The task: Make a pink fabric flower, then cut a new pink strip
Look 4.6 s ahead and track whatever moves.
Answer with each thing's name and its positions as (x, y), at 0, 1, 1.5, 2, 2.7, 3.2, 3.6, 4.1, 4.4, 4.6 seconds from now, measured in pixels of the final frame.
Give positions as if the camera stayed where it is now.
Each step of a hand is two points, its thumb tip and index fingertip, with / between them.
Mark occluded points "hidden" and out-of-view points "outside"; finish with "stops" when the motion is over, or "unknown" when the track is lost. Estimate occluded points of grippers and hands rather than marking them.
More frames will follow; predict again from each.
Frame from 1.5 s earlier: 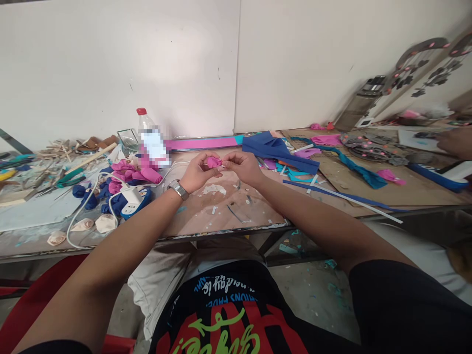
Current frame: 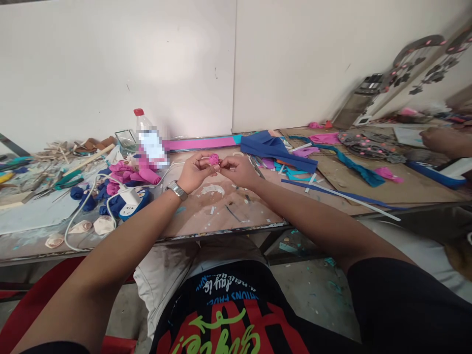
left hand: (220, 168)/(215, 158) (216, 162)/(213, 157) (218, 163)/(216, 162) (216, 160)/(213, 162) (217, 163)/(217, 164) (216, 164)/(218, 165) stops
right hand: (217, 168)/(222, 172) (215, 168)/(216, 172) (215, 168)/(217, 173) (216, 167)/(219, 166) (216, 168)/(216, 157) (217, 168)/(218, 161) (219, 166)/(219, 162) (217, 167)/(224, 155) (215, 171)/(218, 158) (214, 170)/(220, 165)

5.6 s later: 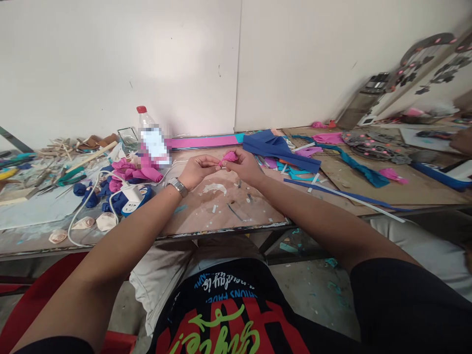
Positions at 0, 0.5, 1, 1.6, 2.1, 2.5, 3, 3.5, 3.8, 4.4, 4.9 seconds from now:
pink fabric flower: (230, 157) (230, 158) (231, 158) (233, 159) (232, 160) (229, 161) (231, 162) (231, 163) (230, 165) stops
right hand: (221, 163)/(226, 157) (221, 161)/(225, 158) (222, 159)/(226, 160) (220, 159)/(227, 165) (221, 159)/(229, 168) (219, 165)/(219, 159) (222, 164)/(223, 164) (222, 164)/(222, 164) (221, 166)/(220, 165) stops

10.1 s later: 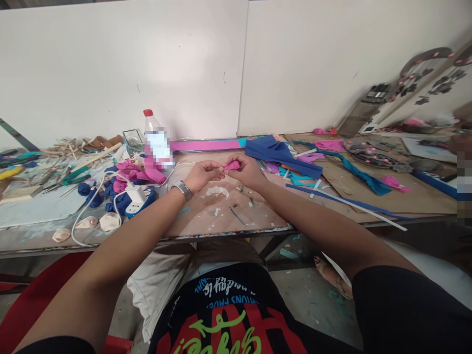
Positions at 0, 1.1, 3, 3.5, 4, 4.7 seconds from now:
pink fabric flower: (233, 166) (232, 166) (139, 166) (137, 167) hidden hidden
long pink fabric strip: (206, 146) (206, 146) (206, 146) (206, 146) (206, 146) (192, 146)
right hand: (225, 171)/(227, 165) (223, 171)/(225, 165) (146, 178)/(140, 170) (149, 183)/(140, 176) (159, 157)/(162, 156) (214, 152)/(211, 146)

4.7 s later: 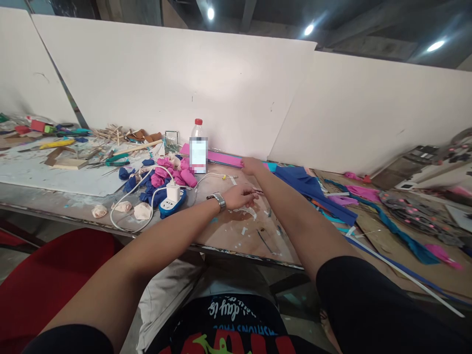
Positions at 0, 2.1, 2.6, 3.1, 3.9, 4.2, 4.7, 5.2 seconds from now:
long pink fabric strip: (223, 158) (233, 192) (233, 197) (234, 201) (238, 211) (242, 211) (247, 209) (247, 209)
scissors: hidden (262, 194) (260, 193) (257, 192) (260, 184) (264, 185) stops
left hand: (258, 196)/(257, 201) (249, 182)/(244, 175) unknown

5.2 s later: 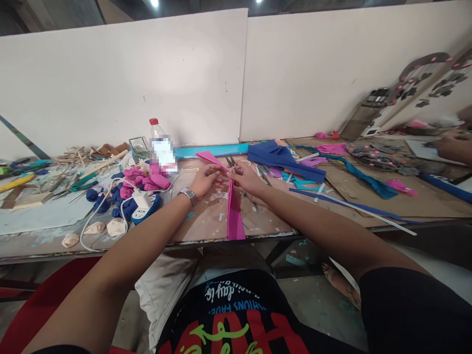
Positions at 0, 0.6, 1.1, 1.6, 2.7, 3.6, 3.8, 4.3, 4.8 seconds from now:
long pink fabric strip: (232, 194) (232, 194) (232, 195) (226, 200) (229, 195) (225, 195) (224, 194) (220, 190) (218, 191)
scissors: (232, 165) (233, 165) (232, 165) (226, 173) hidden (247, 158) (251, 155) (245, 160) (241, 164)
left hand: (222, 172)/(221, 169) (221, 172)/(220, 170) (223, 171)/(223, 174) (224, 170)/(219, 178) (221, 170)/(219, 173) (209, 165)/(214, 165) (207, 162)/(213, 162) (211, 166)/(210, 163) unknown
right hand: (225, 175)/(229, 170) (226, 173)/(229, 169) (225, 175)/(226, 171) (221, 184)/(219, 174) (228, 170)/(235, 171) (237, 157)/(240, 157) (241, 154)/(244, 154) unknown

